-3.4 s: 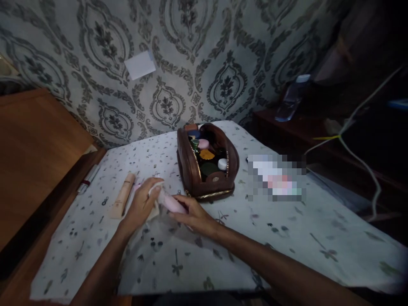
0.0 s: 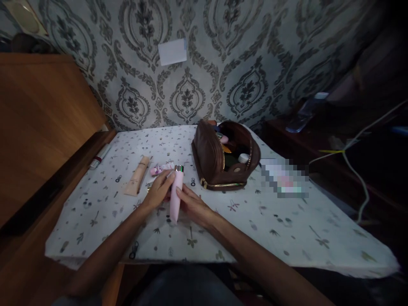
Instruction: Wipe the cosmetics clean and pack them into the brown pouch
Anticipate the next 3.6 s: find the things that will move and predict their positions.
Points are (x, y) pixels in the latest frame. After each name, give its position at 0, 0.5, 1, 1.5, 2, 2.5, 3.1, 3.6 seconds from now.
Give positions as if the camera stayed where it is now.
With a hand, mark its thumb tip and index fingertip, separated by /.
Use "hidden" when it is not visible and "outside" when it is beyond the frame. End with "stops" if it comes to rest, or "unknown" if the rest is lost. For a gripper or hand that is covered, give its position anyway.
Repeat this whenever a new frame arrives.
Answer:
pale pink cosmetic tube with silver cap: (176, 196) (173, 202) (182, 209) (178, 208) (180, 212) (171, 212) (167, 216) (166, 223)
white wipe: hidden hidden (170, 198) (161, 199) (175, 210) (148, 205) (182, 218) (140, 218)
left hand: (175, 172)/(179, 176) (174, 196)/(178, 193) (168, 202)/(173, 193) (161, 206)/(164, 197) (172, 214)/(177, 203) (145, 206)/(150, 198) (178, 229)/(187, 215) (138, 226)/(142, 214)
right hand: (176, 188)/(168, 184) (169, 209)/(175, 208) (192, 213)/(192, 203) (183, 216)/(187, 210) (183, 216)/(184, 212) (181, 220)/(181, 215) (183, 220)/(184, 218) (179, 230)/(177, 220)

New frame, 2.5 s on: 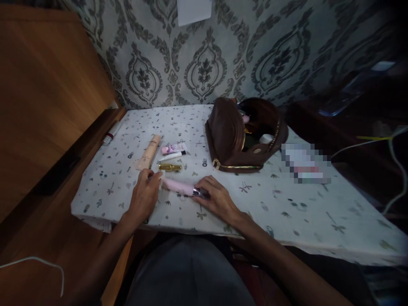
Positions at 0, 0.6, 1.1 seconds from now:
pale pink cosmetic tube with silver cap: (183, 188) (179, 191) (178, 197)
white wipe: (161, 179) (194, 193) (153, 191)
left hand: (158, 180)/(163, 174) (191, 202)/(199, 190) (151, 197)/(155, 187)
right hand: (192, 196)/(193, 191) (194, 196)/(195, 194) (190, 204)/(189, 195)

